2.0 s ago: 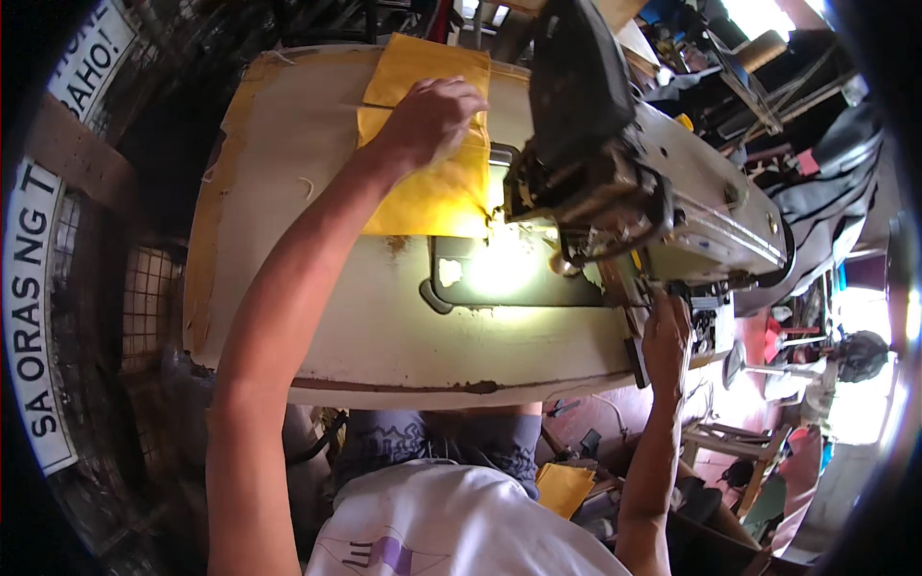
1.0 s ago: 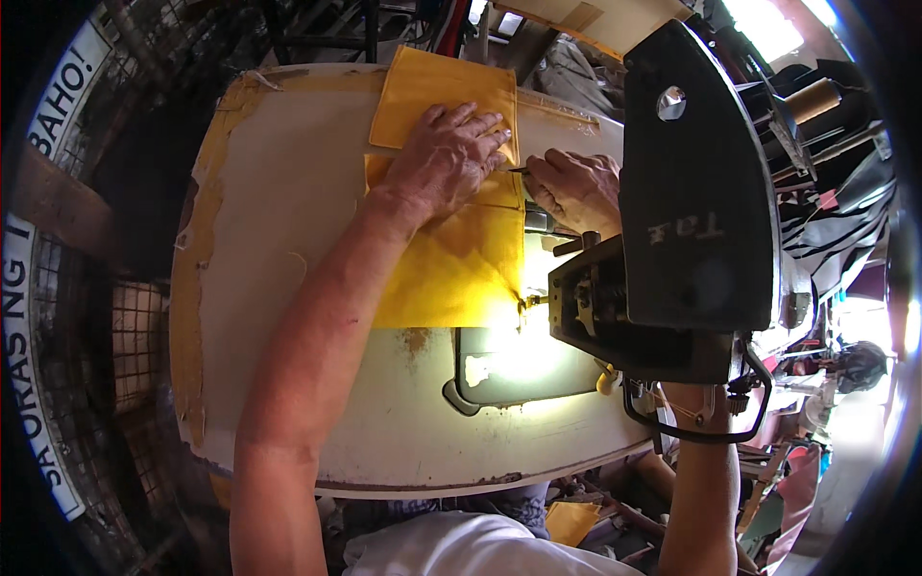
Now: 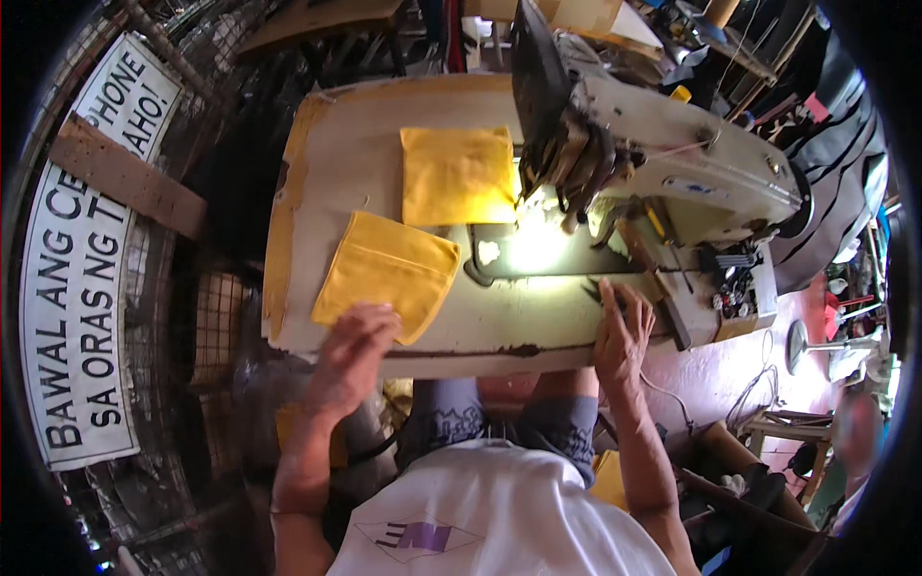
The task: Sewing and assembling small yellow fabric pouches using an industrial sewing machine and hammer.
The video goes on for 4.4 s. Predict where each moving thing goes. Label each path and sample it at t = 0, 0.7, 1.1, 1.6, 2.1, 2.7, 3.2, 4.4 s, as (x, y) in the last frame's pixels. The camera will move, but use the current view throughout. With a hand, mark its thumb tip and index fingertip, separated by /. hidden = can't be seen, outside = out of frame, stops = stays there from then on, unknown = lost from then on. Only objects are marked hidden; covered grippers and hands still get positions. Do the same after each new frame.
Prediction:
yellow fabric pouch: (389, 274) (358, 300) (450, 359) (687, 574) outside stops
purple thread snips: (596, 294) (625, 309) stops
left hand: (378, 334)/(394, 312) (367, 260)/(363, 222) (440, 333)/(442, 291) (405, 243)/(406, 222) (393, 257)/(393, 235) (425, 315)/(429, 295) (431, 349)/(446, 325) (523, 491)/(530, 473)
right hand: (612, 319)/(608, 283) (383, 327)/(413, 270) (500, 397)/(497, 377) outside (700, 556)/(707, 555) (643, 400)/(647, 386) (696, 453)/(701, 447) (642, 374)/(641, 359)

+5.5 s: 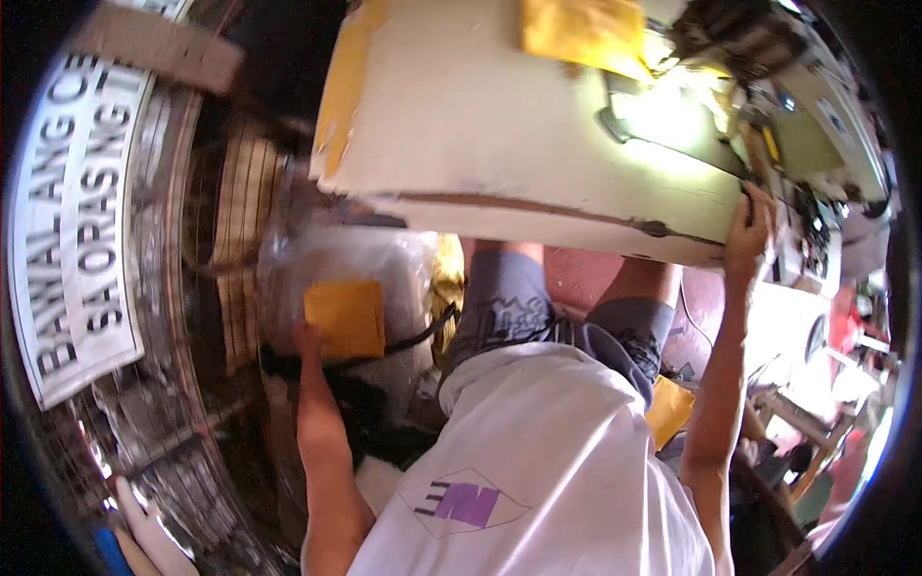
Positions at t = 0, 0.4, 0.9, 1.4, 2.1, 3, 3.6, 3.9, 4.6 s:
yellow fabric pouch: (346, 318) (319, 330) (573, 152) (626, 155) (684, 208) (736, 253) (745, 261) (716, 274) (636, 363)
left hand: (306, 327)/(302, 329) (297, 317)/(292, 310) (501, 127)/(490, 90) (597, 173)/(612, 157) (644, 208)/(663, 181) (692, 277)/(731, 261) (706, 283)/(736, 255) (685, 269)/(696, 242) (608, 330)/(613, 323)
right hand: (742, 196)/(745, 182) (733, 202)/(740, 186) (702, 219)/(726, 196) (636, 226)/(683, 190) (664, 206)/(677, 174) (704, 229)/(709, 197) (717, 225)/(703, 196) (668, 259)/(687, 223) (630, 372)/(621, 347)

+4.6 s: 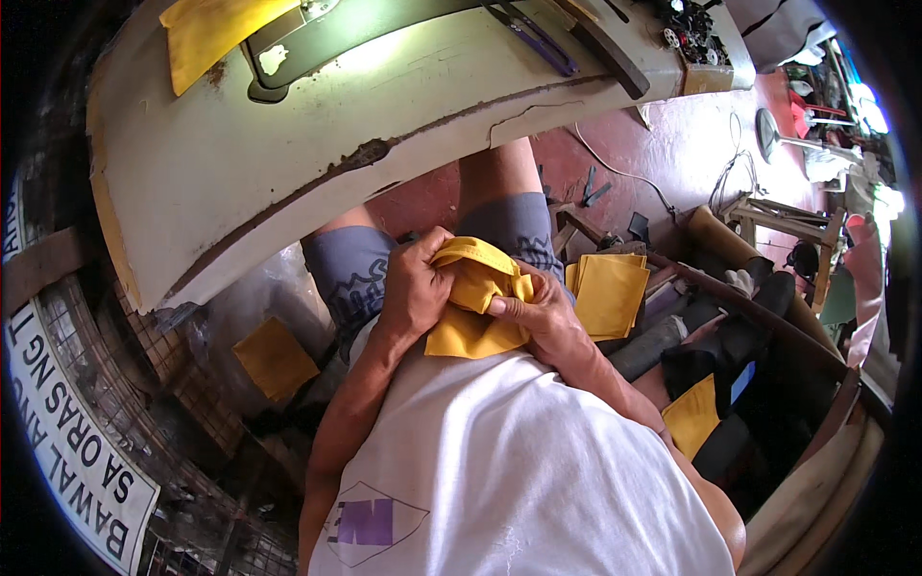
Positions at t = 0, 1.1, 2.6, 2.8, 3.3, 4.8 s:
yellow fabric pouch: (475, 295) (464, 293) (480, 273) (452, 246) (448, 243) (468, 292)
left hand: (457, 258)/(457, 248) (459, 257)/(456, 245) (451, 304)/(443, 276) (426, 286)/(424, 264) (400, 283)/(395, 266) (434, 290)/(434, 273)
right hand: (490, 300)/(480, 270) (484, 291)/(461, 275) (505, 280)/(486, 273) (484, 275)/(478, 247) (511, 255)/(517, 228) (481, 283)/(472, 257)

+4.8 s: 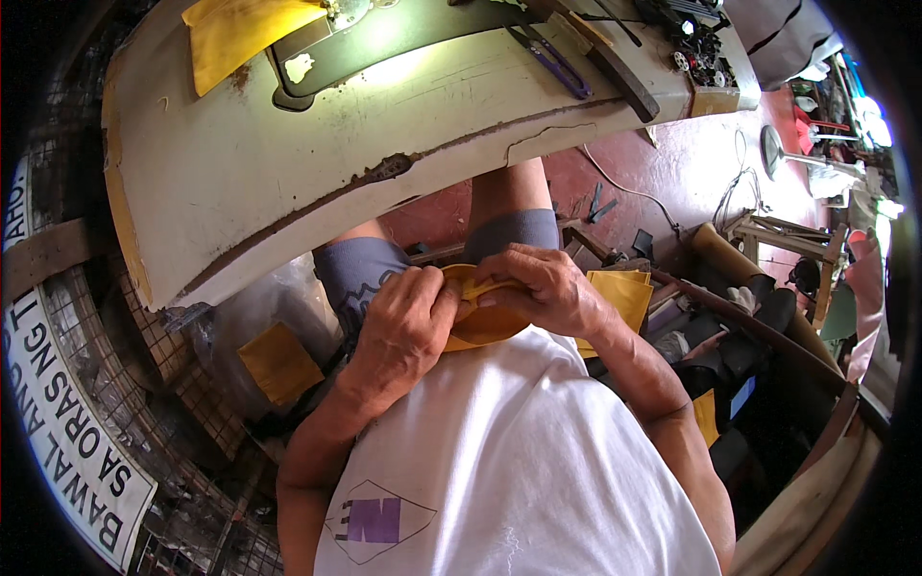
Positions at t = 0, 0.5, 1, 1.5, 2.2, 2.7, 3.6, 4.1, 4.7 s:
yellow fabric pouch: (478, 307) (475, 311) (466, 302) (464, 299) (465, 312) (462, 295) (430, 265) (461, 263) (470, 263)
left hand: (446, 303)/(447, 287) (444, 310)/(442, 301) (444, 307)/(431, 299) (438, 310)/(435, 297) (451, 306)/(446, 292) (456, 291)/(431, 261) (405, 246)/(406, 215) (466, 285)/(448, 237) (461, 274)/(453, 240)
right hand: (491, 298)/(484, 273) (496, 290)/(495, 279) (486, 300)/(476, 277) (495, 301)/(482, 280) (477, 296)/(476, 280) (492, 277)/(487, 263) (466, 299)/(460, 269) (452, 255)/(455, 219) (455, 243)/(472, 218)

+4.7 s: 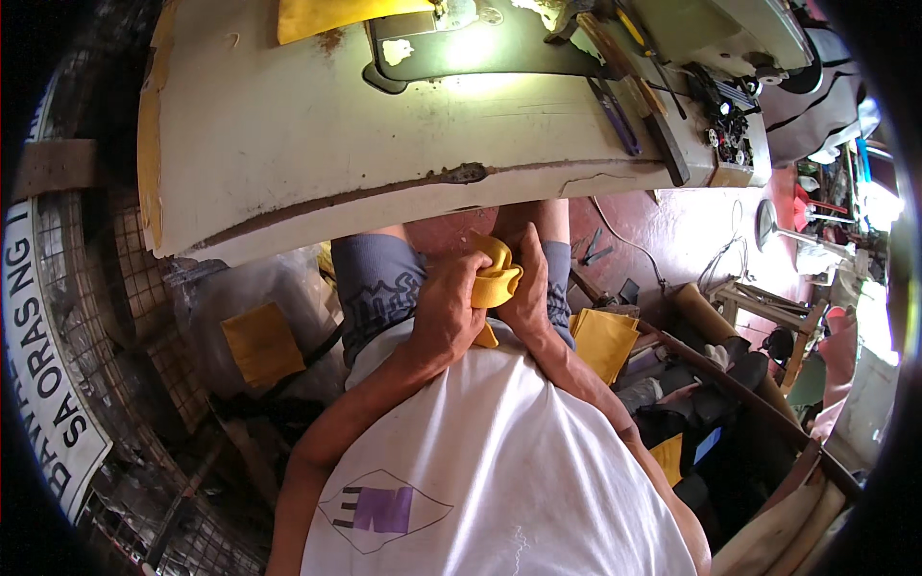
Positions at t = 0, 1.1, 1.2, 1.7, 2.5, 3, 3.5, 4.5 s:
left hand: (482, 288)/(486, 255) (487, 252)/(473, 248) (489, 258)/(478, 254) (497, 274)/(493, 268) (473, 280)/(471, 261) (470, 276)/(474, 263) (479, 261)/(478, 244) (465, 286)/(461, 274)
right hand: (481, 258)/(502, 238) (495, 280)/(505, 244) (502, 287)/(511, 254) (518, 301)/(490, 274) (509, 288)/(488, 273) (506, 289)/(485, 267) (510, 281)/(506, 261) (538, 261)/(520, 251)

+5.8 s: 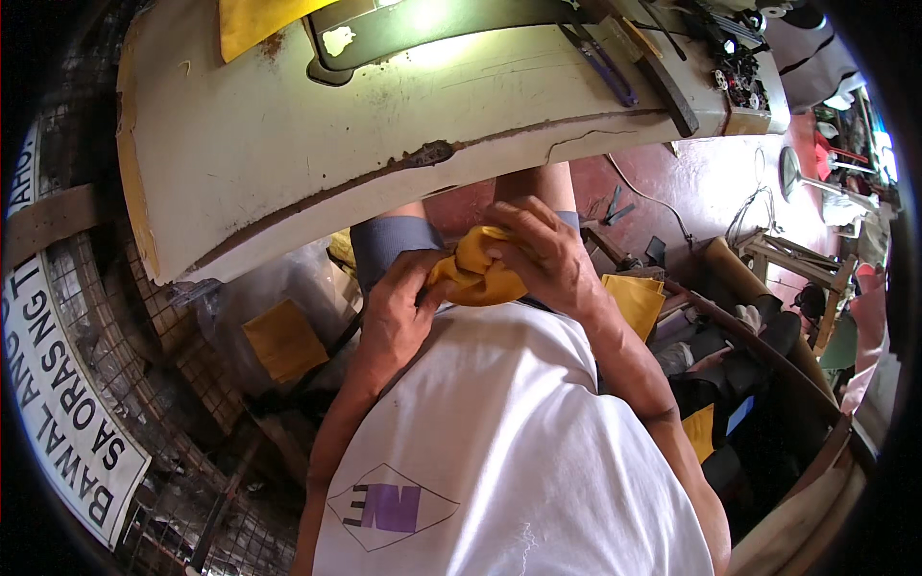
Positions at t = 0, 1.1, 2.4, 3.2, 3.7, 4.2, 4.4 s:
yellow fabric pouch: (480, 269) (339, 145) (306, 114) (302, 131) (306, 127) (305, 113) (302, 110)
wooden-handled hammer: (644, 56) (644, 56) (644, 56) (604, 1) (442, 31) (422, 14) (412, 9)
left hand: (449, 281)/(442, 253) (244, 173)/(231, 163) (352, 103)/(365, 56) (327, 129)/(364, 62) (337, 125)/(362, 61) (346, 103)/(340, 45) (347, 96)/(335, 41)
right hand: (498, 240)/(493, 212) (423, 99)/(437, 38) (435, 111)/(422, 85) (614, 29)/outside (491, 74)/(425, 6) (489, 76)/outside (487, 78)/outside

